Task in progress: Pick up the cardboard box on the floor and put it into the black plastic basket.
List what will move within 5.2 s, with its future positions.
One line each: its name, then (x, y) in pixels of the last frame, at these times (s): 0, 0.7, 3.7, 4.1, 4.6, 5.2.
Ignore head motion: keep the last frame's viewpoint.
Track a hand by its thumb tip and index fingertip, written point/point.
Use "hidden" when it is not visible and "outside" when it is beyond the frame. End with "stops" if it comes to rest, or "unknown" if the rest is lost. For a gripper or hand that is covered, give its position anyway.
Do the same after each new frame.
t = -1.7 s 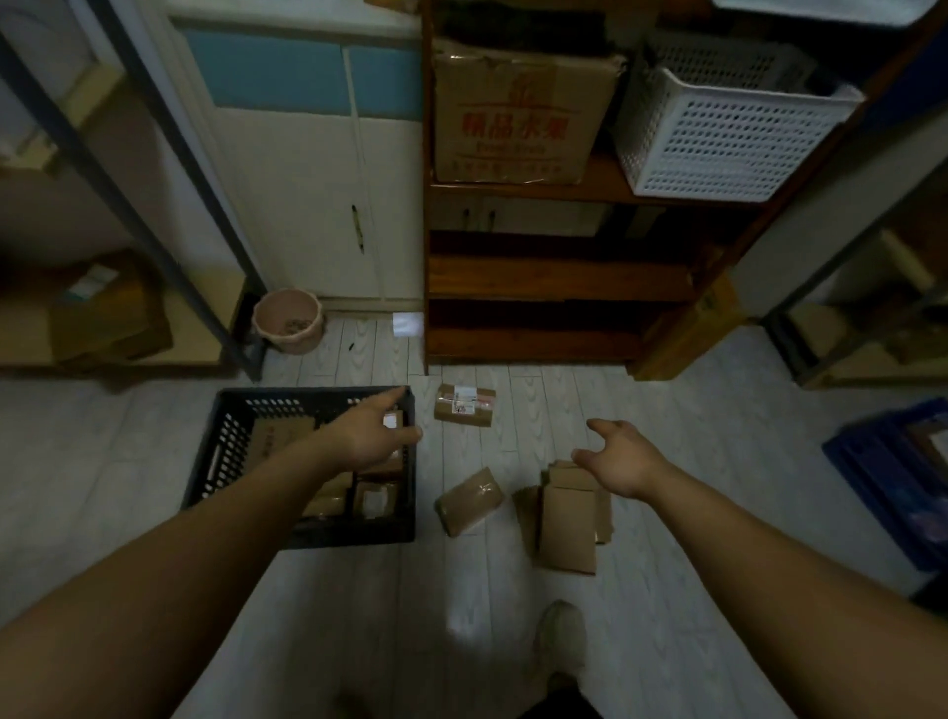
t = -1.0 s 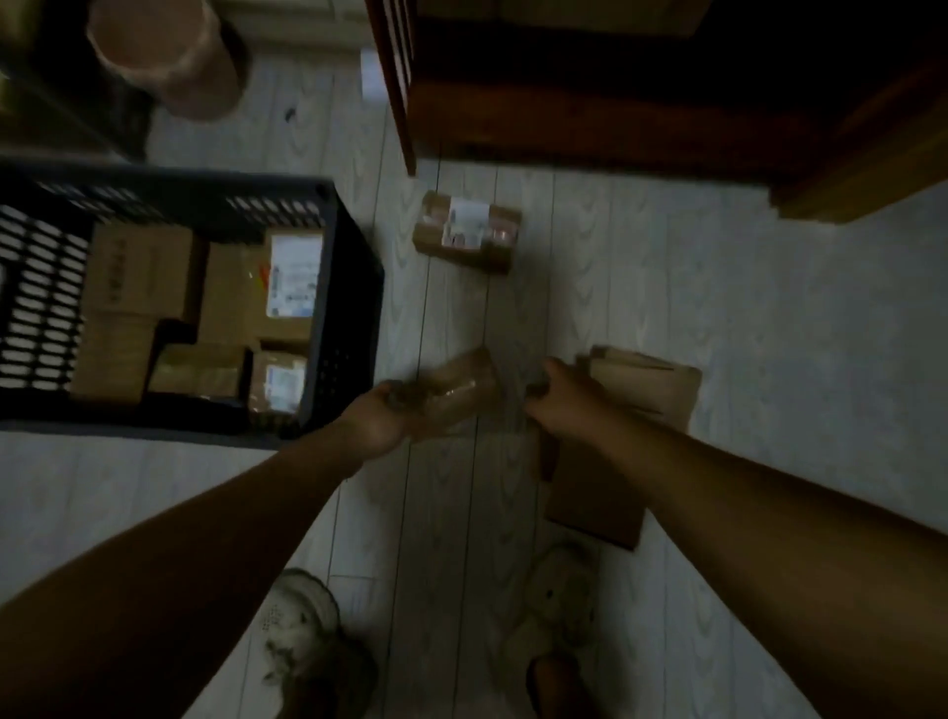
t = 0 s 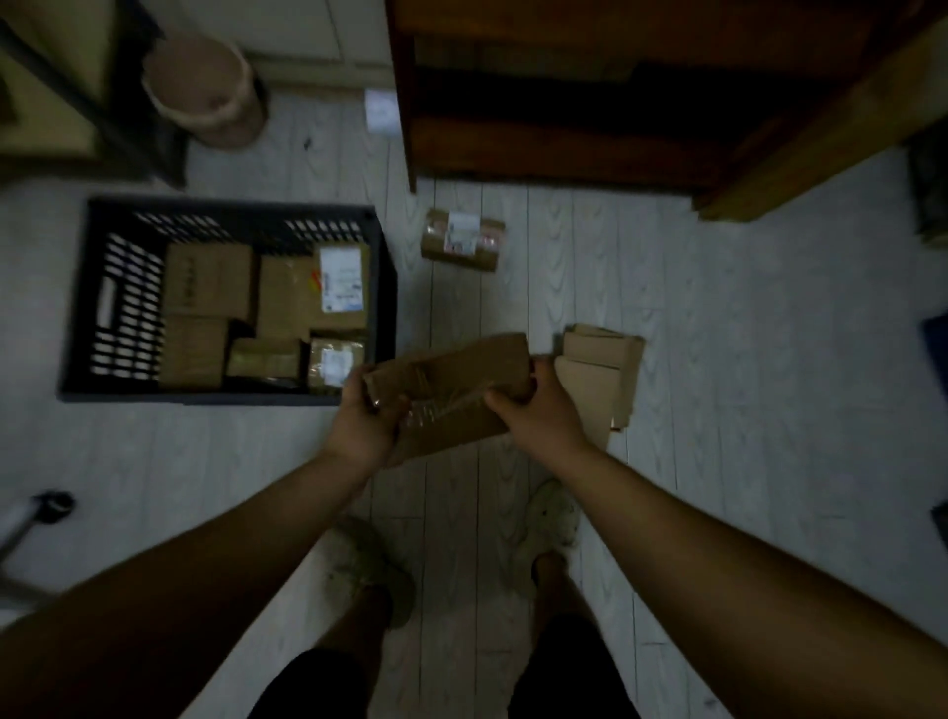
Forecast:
small taped cardboard box: (447, 397) hidden (282, 290) stops
left hand: (400, 393)/(379, 368) outside outside outside unknown
right hand: (482, 386)/(508, 360) outside/(62, 217) (171, 254)/(257, 218) (233, 533)/(450, 381) unknown

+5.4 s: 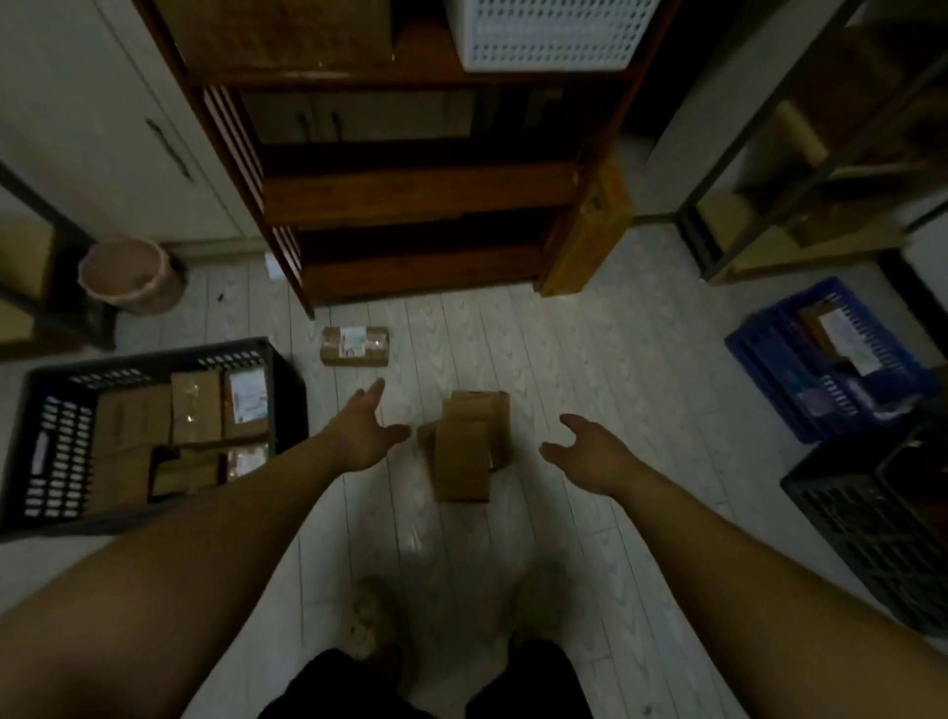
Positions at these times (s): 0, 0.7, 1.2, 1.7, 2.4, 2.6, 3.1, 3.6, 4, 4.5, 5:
plain flat cardboard box: (461, 460) (463, 458) (461, 449) (388, 383) (82, 378) outside outside outside outside (106, 408) (134, 415)
left hand: (410, 426)/(379, 378) (455, 440)/(425, 429) (440, 443)/(431, 420) (339, 374)/(324, 326) outside outside outside outside outside (83, 436)/(74, 408) (121, 438)/(107, 413)
right hand: (544, 442)/(560, 422) (478, 448)/(484, 447) (475, 431)/(482, 416) (417, 386)/(423, 364) (204, 387)/(278, 242) outside/(16, 269) outside outside (5, 392)/(55, 344) (119, 432)/(143, 400) (159, 436)/(167, 403)

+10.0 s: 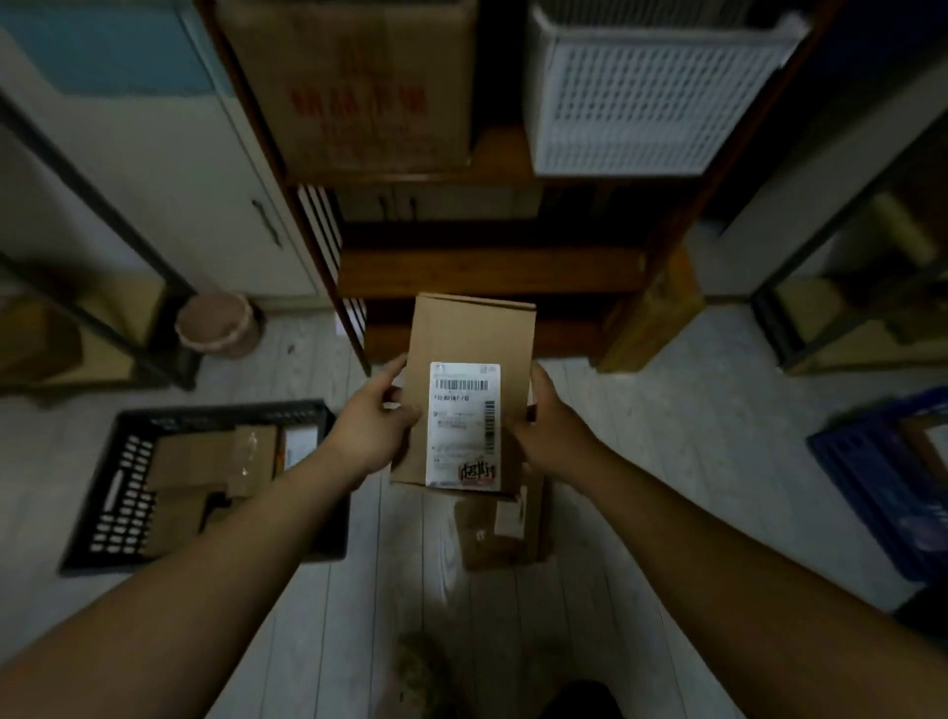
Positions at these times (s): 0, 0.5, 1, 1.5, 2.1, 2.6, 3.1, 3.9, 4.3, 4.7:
flat cardboard box with red-marked label: (465, 394) (541, 307) outside outside outside (100, 491) (169, 521) (182, 521) stops
left hand: (417, 402)/(409, 351) (425, 435)/(388, 295) outside outside outside (56, 517)/(61, 488) (140, 542)/(150, 512) (70, 520)/(71, 487) outside outside
right hand: (502, 405)/(518, 349) (639, 267)/(778, 74) outside/(178, 264) outside outside (89, 518)/(139, 484) (174, 544)/(204, 511) (125, 517)/(164, 492) outside/(46, 466) outside/(39, 530)

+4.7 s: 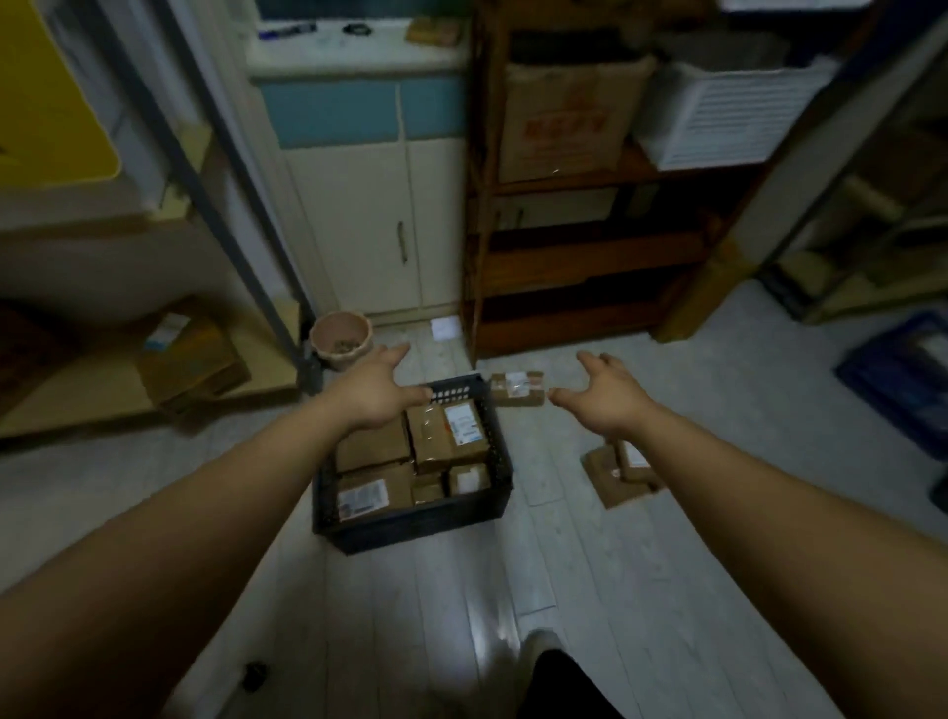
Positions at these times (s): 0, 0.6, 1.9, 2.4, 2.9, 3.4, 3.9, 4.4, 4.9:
labeled flat cardboard box with handwriting: (637, 460) (637, 460) (637, 460) (637, 460) (638, 450) (656, 410) (677, 334) (734, 242) (818, 215)
left hand: (435, 393)/(407, 340) (881, 364)/(824, 308) (729, 338)/(681, 327) (677, 423)/(648, 414) (635, 448)/(623, 443) (659, 412)/(636, 400) (678, 335)/(654, 322) (733, 243)/(706, 223) (809, 176)/(740, 155)
right hand: (548, 384)/(582, 345) outside (821, 322)/(804, 308) (714, 418)/(705, 408) (651, 450)/(652, 436) (681, 412)/(674, 390) (708, 329)/(702, 330) (767, 235)/(754, 218) (874, 194)/(836, 182)

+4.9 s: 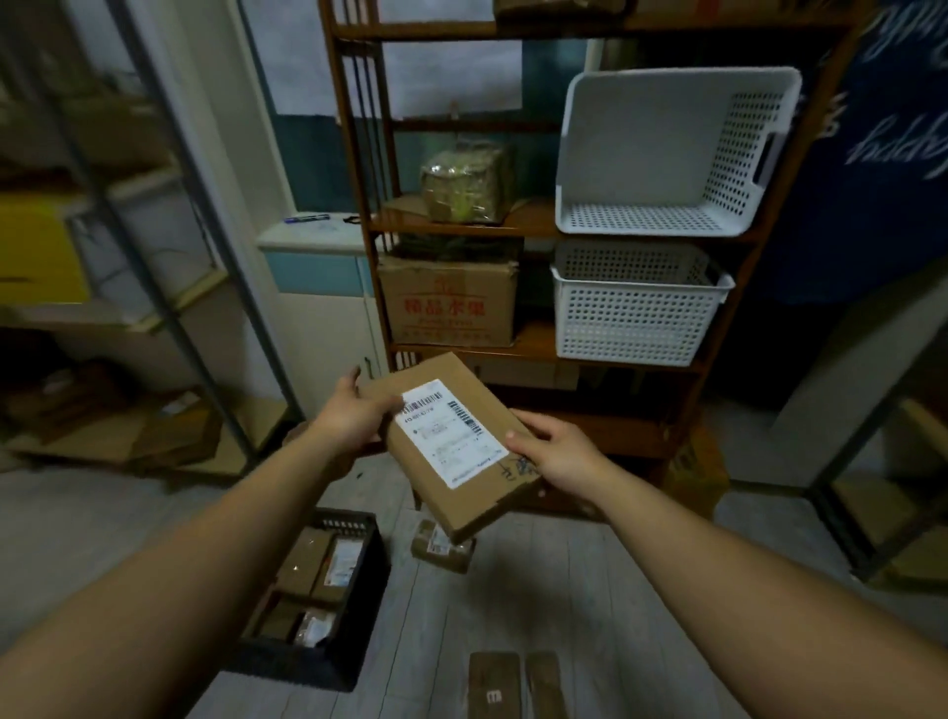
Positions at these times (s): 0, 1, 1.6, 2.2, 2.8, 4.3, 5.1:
labeled flat cardboard box with handwriting: (455, 440) (74, 537) (103, 462) (193, 501) (267, 588) (278, 611) (281, 611)
left hand: (404, 399)/(364, 366) outside/(1, 462) (44, 419)/(47, 402) (181, 460)/(195, 446) (249, 556)/(253, 552) (255, 580)/(262, 573) (257, 582)/(266, 570)
right hand: (503, 433)/(506, 409) (169, 450)/(177, 460) (171, 413)/(187, 412) (242, 473)/(269, 464) (307, 559)/(316, 557) (317, 584)/(325, 575) (317, 589)/(323, 575)

